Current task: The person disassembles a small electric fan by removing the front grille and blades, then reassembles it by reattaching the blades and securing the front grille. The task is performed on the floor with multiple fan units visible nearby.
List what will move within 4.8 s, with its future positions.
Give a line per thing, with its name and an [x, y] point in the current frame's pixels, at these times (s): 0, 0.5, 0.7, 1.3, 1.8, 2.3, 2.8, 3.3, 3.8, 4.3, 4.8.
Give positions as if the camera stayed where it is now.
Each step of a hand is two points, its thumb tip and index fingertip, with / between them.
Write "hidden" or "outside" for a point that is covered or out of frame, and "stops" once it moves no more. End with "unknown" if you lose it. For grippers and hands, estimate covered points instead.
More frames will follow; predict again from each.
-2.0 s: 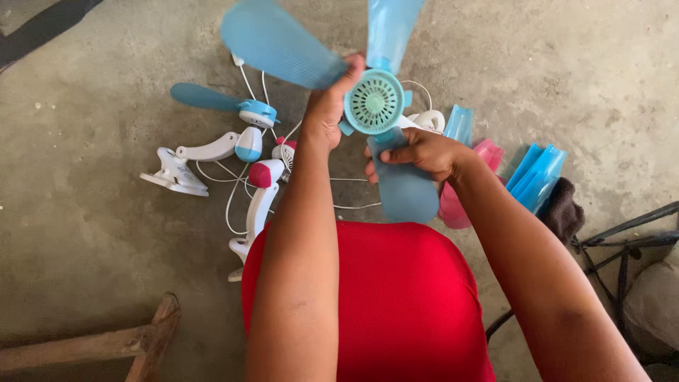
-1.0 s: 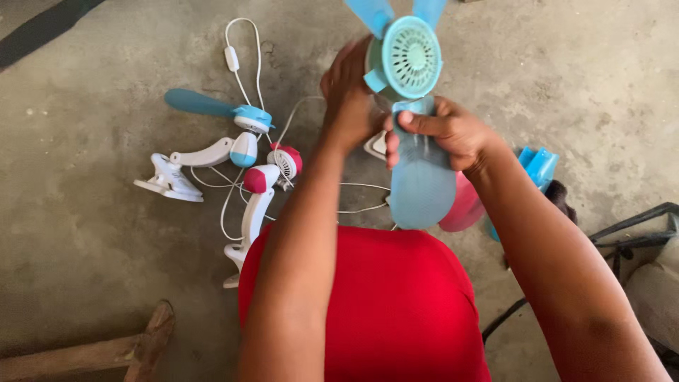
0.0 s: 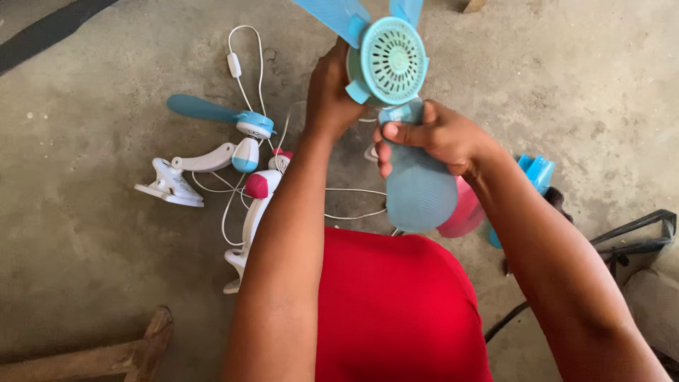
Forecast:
teal and white clip fan body: [390, 62] [408, 85] [409, 90] [410, 88] [410, 85] [402, 125] [401, 127] [286, 90] [294, 115] [315, 115] [330, 132]
light blue fan blade: [417, 173] [444, 182] [442, 188] [460, 190] [448, 184] [445, 203] [446, 206] [427, 234] [409, 163] [440, 152] [458, 147]
light blue fan blade: [406, 10] [422, 14] [423, 19] [428, 20] [439, 26] [388, 40] [361, 54] [215, 42] [240, 61] [319, 50] [385, 70]
light blue fan blade: [334, 15] [328, 21] [353, 21] [343, 18] [349, 24] [299, 100] [289, 126] [187, 112] [214, 148] [230, 98] [270, 64]
left hand: [384, 72]/[367, 31] [409, 118]/[395, 44] [409, 124]/[397, 47] [413, 130]/[393, 58] [410, 120]/[392, 70] [394, 162]/[431, 113] [381, 160]/[402, 141] [300, 120]/[307, 92] [305, 142]/[302, 130] [332, 146]/[340, 141] [350, 167]/[349, 167]
right hand: [383, 133]/[380, 137] [407, 148]/[401, 154] [409, 144]/[401, 151] [411, 141]/[405, 142] [397, 141]/[392, 148] [393, 170]/[393, 175] [390, 180]/[389, 195] [398, 211]/[396, 216] [421, 147]/[422, 145] [438, 143]/[443, 140] [465, 122]/[478, 107]

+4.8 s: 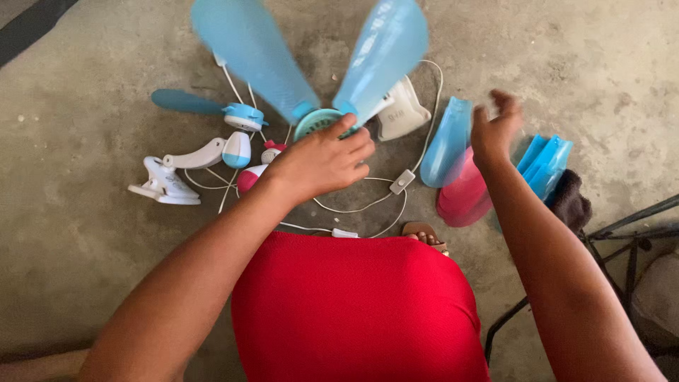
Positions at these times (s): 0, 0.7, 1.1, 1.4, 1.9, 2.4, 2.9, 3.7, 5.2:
teal and white clip fan body: [324, 127] [353, 118] [355, 88] [357, 93] [365, 105] [373, 95] [373, 112] [373, 123] [376, 131]
light blue fan blade: [382, 55] [418, 175] [399, 189] [405, 201] [398, 220] [390, 218] [408, 212] [395, 210] [363, 223]
light blue fan blade: [253, 55] [408, 44] [439, 62] [440, 72] [449, 97] [462, 105] [473, 80] [462, 92] [463, 127]
left hand: [346, 165]/[345, 165] [341, 130]/[323, 91] [365, 87]/[333, 78] [368, 87]/[311, 65] [371, 82]/[356, 85] [382, 80]/[363, 63] [376, 164]/[377, 74] [351, 137]/[390, 91] [348, 146]/[393, 107]
right hand: [475, 106]/[491, 88] [393, 119]/[392, 117] [380, 127]/[380, 126] [375, 134]/[368, 131] [373, 153]/[360, 148] [365, 148]/[359, 153] [378, 163]/[369, 160] [377, 169]/[369, 174] [365, 174]/[358, 179]

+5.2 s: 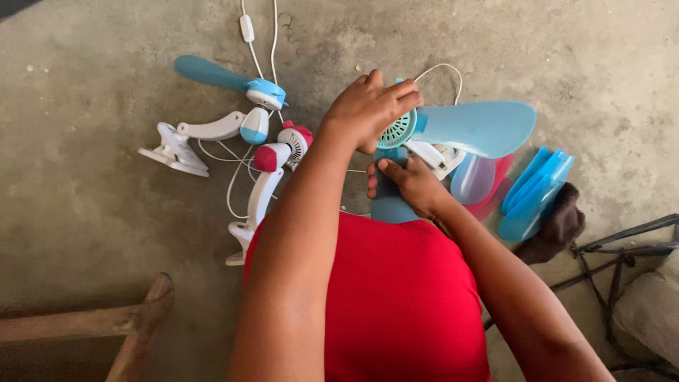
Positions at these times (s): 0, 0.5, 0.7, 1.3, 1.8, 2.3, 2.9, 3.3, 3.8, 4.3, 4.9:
teal and white clip fan body: [395, 123] [397, 120] [392, 114] [349, 98] [383, 105] [406, 118] [410, 115] [415, 97] [412, 97] [427, 104] [413, 108]
light blue fan blade: [394, 193] [427, 195] [417, 190] [450, 190] [465, 162] [492, 134] stops
light blue fan blade: [477, 127] [483, 96] [478, 92] [427, 52] [471, 79] [491, 102] [470, 139] [448, 163] [445, 171] [444, 175] [438, 179]
left hand: [365, 136]/[413, 102] [368, 135]/[412, 92] [365, 136]/[408, 87] [327, 119]/[358, 63] [365, 136]/[403, 68] [391, 143]/[433, 84] [400, 104]/[437, 100] [382, 106]/[447, 54] [376, 117]/[441, 66] [417, 95]/[459, 78] [380, 127]/[434, 79]
right hand: [380, 163]/[372, 168] [391, 163]/[389, 177] [387, 156]/[385, 170] [453, 156]/[448, 153] [476, 154]/[493, 139] [398, 149]/[404, 150] [465, 133]/[485, 114] [440, 139]/[443, 148] [419, 143]/[408, 152] [406, 150]/[401, 157] [409, 147]/[401, 159]

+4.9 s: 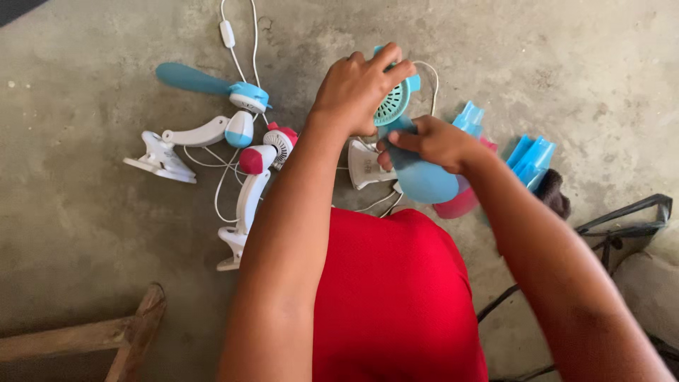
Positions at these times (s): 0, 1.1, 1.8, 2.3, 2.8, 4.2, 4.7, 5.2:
teal and white clip fan body: [390, 99] [376, 94] [374, 88] [371, 88] [378, 103] [378, 82] [401, 53] [391, 87]
light blue fan blade: [420, 168] [423, 136] [447, 119] [425, 126] [417, 167] [437, 157] [427, 153] [427, 169]
left hand: [360, 120]/[408, 68] [366, 134]/[379, 63] [370, 122]/[372, 57] [364, 124]/[372, 55] [358, 126]/[397, 70] [337, 126]/[329, 64] [357, 94]/[336, 8] [387, 109]/[420, 86]
right hand: [389, 137]/[382, 150] [394, 143]/[412, 100] [395, 131]/[407, 80] [384, 136]/[410, 103] [384, 146]/[374, 157] [399, 133]/[391, 144] [402, 121]/[389, 126] [393, 139]/[385, 152]

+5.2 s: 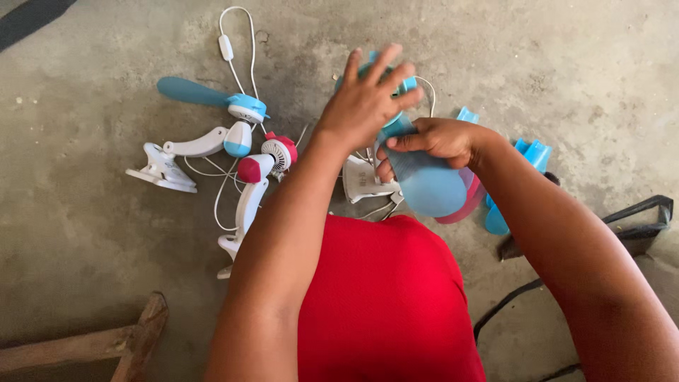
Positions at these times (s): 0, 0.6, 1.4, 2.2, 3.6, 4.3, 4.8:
teal and white clip fan body: [388, 93] [402, 99] [396, 102] [372, 100] [375, 93] [376, 108] [378, 110]
light blue fan blade: [424, 174] [408, 183] [399, 185] [460, 119] [462, 110] [463, 106] [454, 139]
left hand: [384, 115]/[417, 92] [394, 105]/[409, 108] [396, 111]/[407, 115] [368, 115]/[390, 75] [366, 109]/[388, 65] [370, 131]/[389, 80] [367, 134]/[391, 94]
right hand: [390, 144]/[383, 157] [379, 143]/[375, 156] [376, 138]/[372, 153] [406, 124]/[406, 94] [410, 108]/[411, 87] [409, 111]/[403, 95] [403, 129]/[406, 111]

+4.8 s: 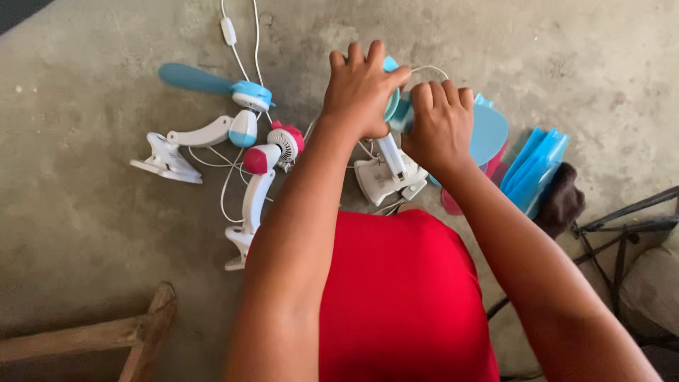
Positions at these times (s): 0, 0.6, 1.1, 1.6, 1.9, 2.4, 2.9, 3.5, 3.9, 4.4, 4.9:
teal and white clip fan body: [388, 95] [388, 93] [412, 90] [403, 99] [409, 96] [403, 101] [279, 56] [340, 93] [369, 95] [379, 97] [384, 101]
light blue fan blade: [469, 127] [450, 132] [432, 168] [468, 164] [454, 164] [466, 166] [502, 223] [442, 177] [468, 162] [481, 128] [480, 158]
left hand: [376, 121]/[403, 77] [378, 120]/[408, 70] [399, 94]/[426, 89] [390, 117]/[425, 98] [388, 112]/[431, 90] [382, 122]/[423, 100] [319, 74]/[307, 16] [334, 109]/[352, 74] [360, 111]/[387, 77] [367, 123]/[401, 101] [375, 114]/[411, 113]
right hand: [415, 116]/[418, 97] [408, 136]/[427, 108] [401, 135]/[393, 141] [411, 143]/[418, 159] [410, 140]/[411, 153] [410, 143]/[415, 160] [462, 148]/[460, 140] [430, 153]/[428, 149] [461, 157]/[464, 148] [467, 175]/[471, 181] [463, 179]/[472, 176]

